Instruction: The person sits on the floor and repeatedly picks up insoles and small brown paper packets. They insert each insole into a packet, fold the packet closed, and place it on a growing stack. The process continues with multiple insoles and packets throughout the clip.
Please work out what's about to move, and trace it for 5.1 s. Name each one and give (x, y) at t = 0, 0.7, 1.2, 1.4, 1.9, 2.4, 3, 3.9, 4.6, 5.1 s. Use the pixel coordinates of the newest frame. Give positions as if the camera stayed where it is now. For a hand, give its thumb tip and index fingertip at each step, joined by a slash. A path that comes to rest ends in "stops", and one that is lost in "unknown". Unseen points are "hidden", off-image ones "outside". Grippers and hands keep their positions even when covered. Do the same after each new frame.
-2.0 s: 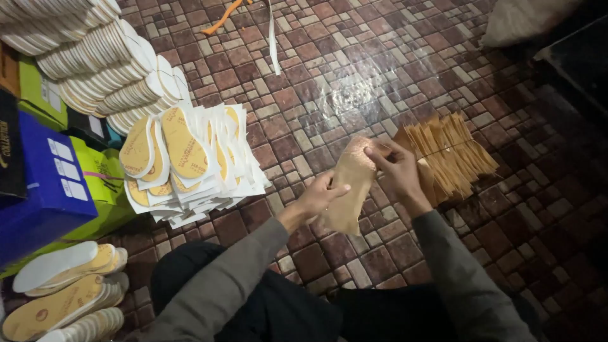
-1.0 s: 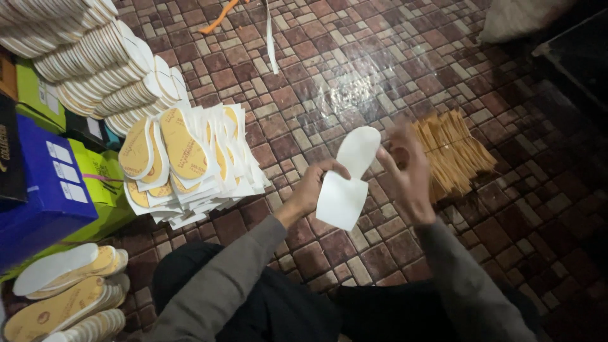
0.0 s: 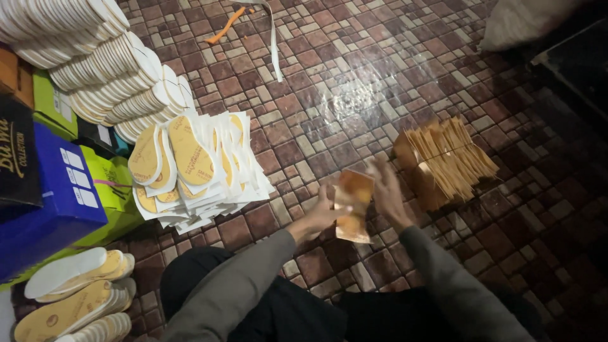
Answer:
insole with gold foil sheet: (352, 205) (342, 216) (338, 212) (341, 213) (345, 175) (343, 194) (344, 201) (341, 193) (345, 204) (343, 206)
left hand: (351, 204)/(326, 183) (339, 227)/(309, 204) (328, 222)/(301, 192) (334, 221)/(313, 195) (313, 146)/(318, 153) (336, 194)/(341, 182) (352, 197)/(347, 152) (346, 190)/(351, 181) (344, 204)/(356, 195) (341, 205)/(353, 194)
right hand: (377, 178)/(376, 155) (325, 185)/(329, 207) (320, 187)/(325, 210) (339, 175)/(340, 191) (360, 174)/(363, 167) (351, 170)/(357, 148) (363, 166)/(363, 164) (354, 185)/(351, 179) (381, 153)/(382, 147) (361, 176)/(360, 170)

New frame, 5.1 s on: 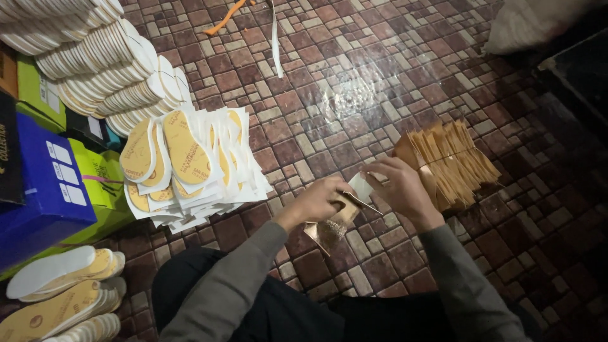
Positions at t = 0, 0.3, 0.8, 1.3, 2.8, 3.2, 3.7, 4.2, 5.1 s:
insole with gold foil sheet: (344, 209) (342, 211) (342, 201) (341, 194) (335, 203) (332, 204) (337, 207) (319, 181) (373, 170)
left hand: (342, 208)/(355, 197) (341, 211)/(354, 199) (340, 197)/(345, 177) (340, 191)/(349, 171) (327, 220)/(325, 213) (326, 210)/(323, 208) (331, 217)/(327, 203) (322, 154)/(308, 172) (210, 144)/(199, 121)
right hand: (363, 179)/(362, 173) (363, 178)/(363, 172) (380, 169)/(371, 155) (348, 200)/(348, 195) (322, 196)/(321, 206) (344, 165)/(345, 179) (348, 171)/(346, 180) (344, 192)/(338, 179) (375, 174)/(393, 156)

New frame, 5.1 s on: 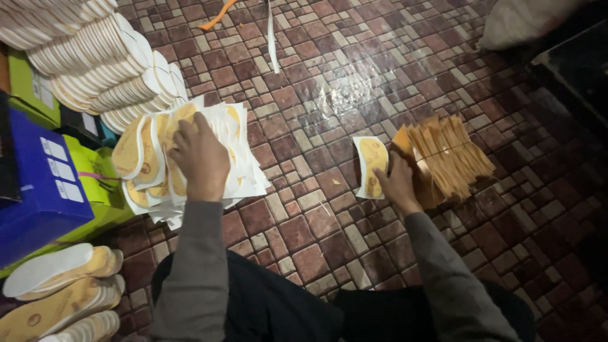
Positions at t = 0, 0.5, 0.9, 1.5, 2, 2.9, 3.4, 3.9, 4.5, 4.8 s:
insole with gold foil sheet: (184, 141) (317, 181) (348, 173) (347, 190) (342, 183) (341, 199) (340, 217) (337, 210) (332, 211) (329, 220)
left hand: (207, 142)/(196, 118) (324, 187)/(322, 154) (339, 179)/(334, 165) (342, 196)/(334, 155) (339, 189)/(349, 181) (348, 190)/(349, 189) (342, 216)/(348, 206) (323, 228)/(317, 215) (324, 223)/(319, 226) (324, 226)/(318, 230)
right hand: (372, 172)/(390, 154) (316, 200)/(311, 164) (344, 165)/(347, 161) (361, 162)/(361, 161) (361, 145)/(366, 130) (333, 178)/(332, 170) (341, 194)/(331, 183) (315, 197)/(314, 209) (316, 172)/(321, 190) (300, 198)/(312, 211)

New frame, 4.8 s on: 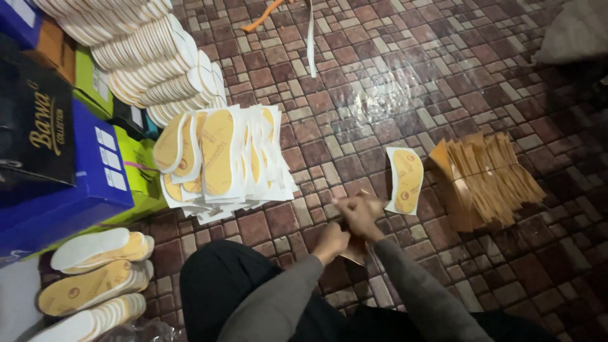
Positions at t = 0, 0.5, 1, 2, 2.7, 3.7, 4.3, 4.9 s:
insole with gold foil sheet: (359, 226) (357, 211) (377, 165) (385, 218) (376, 199) (354, 214) (349, 220) (391, 192)
left hand: (353, 232)/(346, 235) (356, 204)/(360, 203) (369, 180)/(367, 168) (381, 218)/(382, 199) (372, 205)/(363, 158) (339, 234)/(337, 230) (345, 227)/(337, 223) (289, 152)/(291, 149)
right hand: (333, 201)/(343, 216) (364, 213)/(353, 202) (381, 182)/(383, 169) (389, 177)/(391, 166) (368, 216)/(361, 208) (332, 201)/(333, 214) (346, 214)/(346, 196) (363, 164)/(376, 139)

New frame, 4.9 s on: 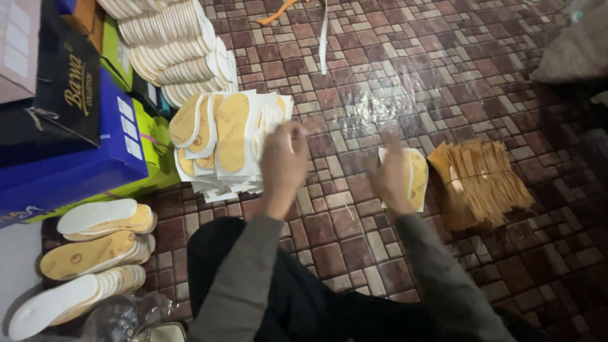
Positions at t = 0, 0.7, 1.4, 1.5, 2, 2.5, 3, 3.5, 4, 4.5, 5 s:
insole with gold foil sheet: (234, 134) (231, 131) (360, 179) (366, 190) (373, 209) (365, 187) (368, 208) (364, 204) (357, 216) stops
left hand: (304, 135)/(306, 133) (255, 147)/(246, 126) (359, 179)/(363, 167) (365, 186)/(369, 184) (373, 206)/(371, 171) (365, 194)/(372, 179) (363, 202)/(381, 201) (369, 199)/(374, 192) (338, 229)/(337, 221) (344, 219)/(332, 223) (350, 223)/(338, 218)
right hand: (368, 157)/(382, 134) (257, 147)/(269, 128) (373, 145)/(380, 132) (383, 157)/(386, 145) (381, 171)/(387, 168) (378, 196)/(374, 176) (377, 182)/(370, 168) (361, 190)/(368, 184) (340, 204)/(344, 216) (346, 176)/(348, 195) (352, 170)/(357, 186)

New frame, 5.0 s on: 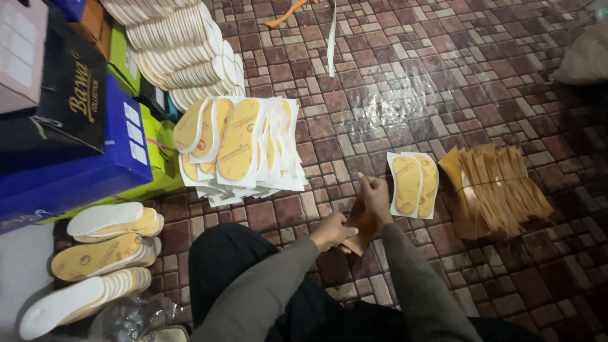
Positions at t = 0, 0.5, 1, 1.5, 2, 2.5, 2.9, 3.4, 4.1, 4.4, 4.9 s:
insole with gold foil sheet: (361, 223) (365, 205) (378, 209) (373, 193) (378, 206) (371, 190) (383, 214) (370, 217) (361, 223) stops
left hand: (357, 229)/(344, 224) (363, 194)/(341, 152) (372, 211)/(374, 197) (375, 200)/(374, 181) (375, 209)/(371, 173) (370, 208)/(375, 176) (382, 217)/(375, 183) (366, 219)/(361, 208) (354, 229)/(343, 233) (356, 229)/(347, 231) (359, 224)/(347, 224)
right hand: (359, 176)/(364, 193) (360, 208)/(365, 203) (400, 174)/(404, 166) (367, 196)/(368, 193) (393, 182)/(397, 172) (370, 208)/(364, 202) (401, 172)/(404, 165) (387, 180)/(392, 178) (355, 184)/(357, 198) (370, 170)/(372, 190) (368, 189)/(366, 202)

